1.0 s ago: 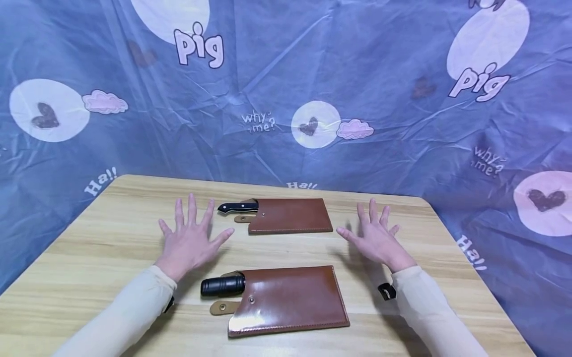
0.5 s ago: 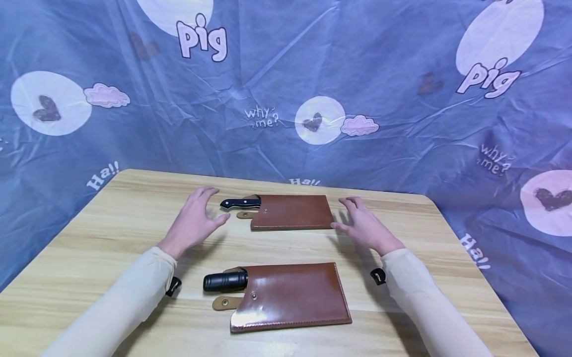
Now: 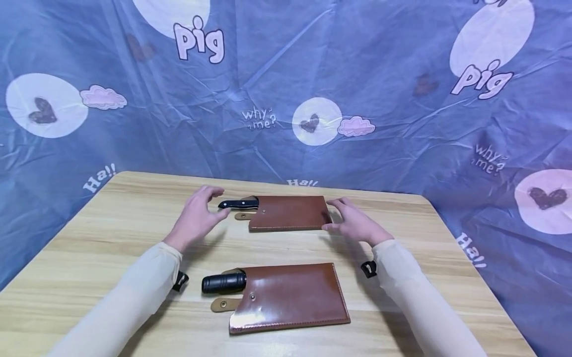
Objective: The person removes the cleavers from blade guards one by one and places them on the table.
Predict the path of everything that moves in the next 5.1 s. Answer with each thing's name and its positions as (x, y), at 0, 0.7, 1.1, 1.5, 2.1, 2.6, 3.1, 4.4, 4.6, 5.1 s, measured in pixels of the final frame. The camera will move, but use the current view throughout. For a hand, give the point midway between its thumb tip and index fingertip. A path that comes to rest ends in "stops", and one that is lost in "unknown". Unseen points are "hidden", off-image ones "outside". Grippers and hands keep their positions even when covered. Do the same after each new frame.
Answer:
right hand: (331, 215) (319, 211) (317, 208) (311, 209) (308, 210) (307, 210) (306, 211) (311, 214) stops

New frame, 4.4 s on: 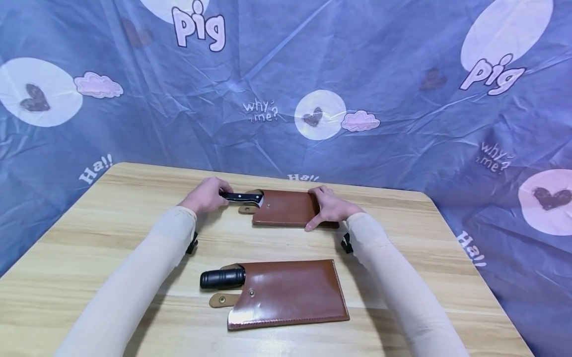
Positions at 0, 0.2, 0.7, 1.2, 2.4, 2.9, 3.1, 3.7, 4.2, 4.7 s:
brown leather blade guard: (294, 207) (295, 208) (298, 208) (302, 210) (305, 209) (307, 208) stops
left hand: (233, 199) (232, 199) (231, 199) (228, 199) (223, 198) (222, 198) (222, 198) (219, 198) (217, 198) (214, 197)
right hand: (312, 210) (313, 210) (317, 210) (321, 212) (324, 211) (326, 211) (327, 211) (328, 211) stops

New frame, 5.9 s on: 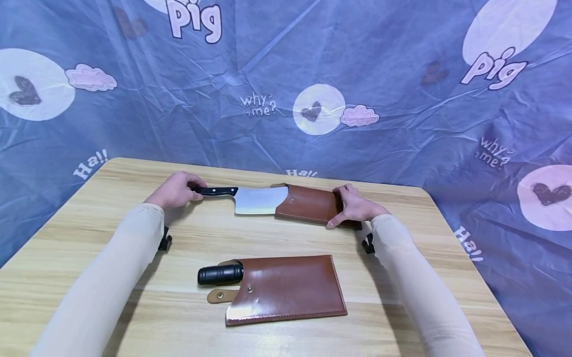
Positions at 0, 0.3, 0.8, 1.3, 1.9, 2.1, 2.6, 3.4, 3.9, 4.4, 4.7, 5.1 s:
cleaver with riveted black handle: (243, 196) (242, 197) (238, 197) (237, 196) (233, 197) (231, 196) (229, 195) (220, 197) stops
brown leather blade guard: (316, 204) (318, 205) (319, 205) (321, 204) (324, 205) (324, 205) (327, 204) (332, 204) stops
left hand: (206, 193) (205, 193) (202, 193) (199, 193) (195, 192) (194, 192) (190, 192) (180, 194) stops
right hand: (336, 208) (338, 209) (339, 209) (341, 209) (344, 209) (345, 209) (349, 210) (355, 210) stops

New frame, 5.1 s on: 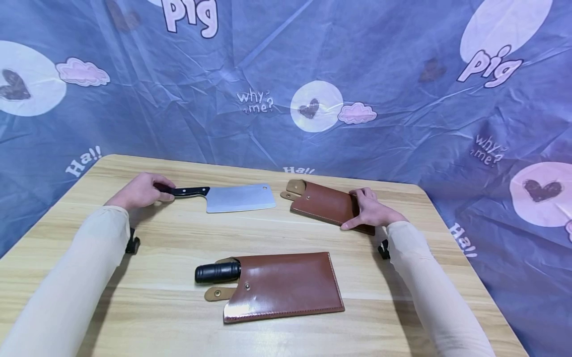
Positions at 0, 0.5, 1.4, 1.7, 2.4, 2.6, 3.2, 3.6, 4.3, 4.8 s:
left hand: (176, 192) (175, 184) (222, 264) (220, 275) (219, 278) (220, 279) (221, 280) (221, 279) (221, 276) (221, 273)
right hand: (353, 210) (349, 199) (314, 270) (312, 282) (312, 288) (312, 288) (313, 288) (317, 288) (321, 288) (322, 286)

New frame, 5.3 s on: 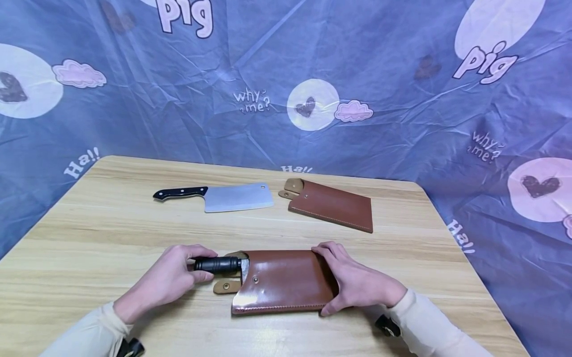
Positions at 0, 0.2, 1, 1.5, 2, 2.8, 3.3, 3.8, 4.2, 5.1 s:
brown leather blade guard: (293, 280) (294, 279) (296, 277) (298, 276) (299, 275) (302, 274) (302, 276) (305, 276) stops
left hand: (218, 270) (218, 270) (216, 267) (217, 265) (216, 262) (213, 261) stops

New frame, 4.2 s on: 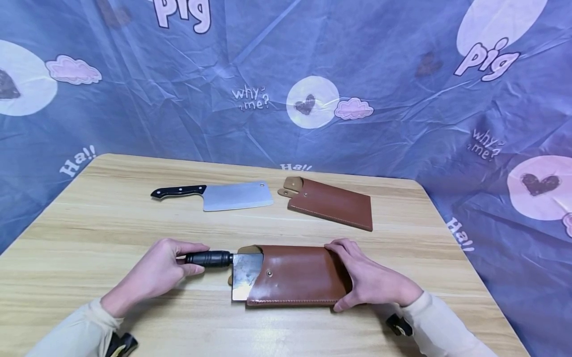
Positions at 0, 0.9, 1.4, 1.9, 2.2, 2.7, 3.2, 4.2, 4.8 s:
cleaver with round ridged black handle: (240, 271) (240, 270) (240, 271) (238, 272) (239, 271) (236, 270) (232, 270) stops
brown leather blade guard: (307, 276) (309, 276) (310, 277) (312, 277) (314, 277) (316, 276) (318, 277) (322, 279) (324, 278)
left hand: (209, 261) (208, 261) (208, 262) (207, 263) (206, 261) (205, 260) (199, 262) stops

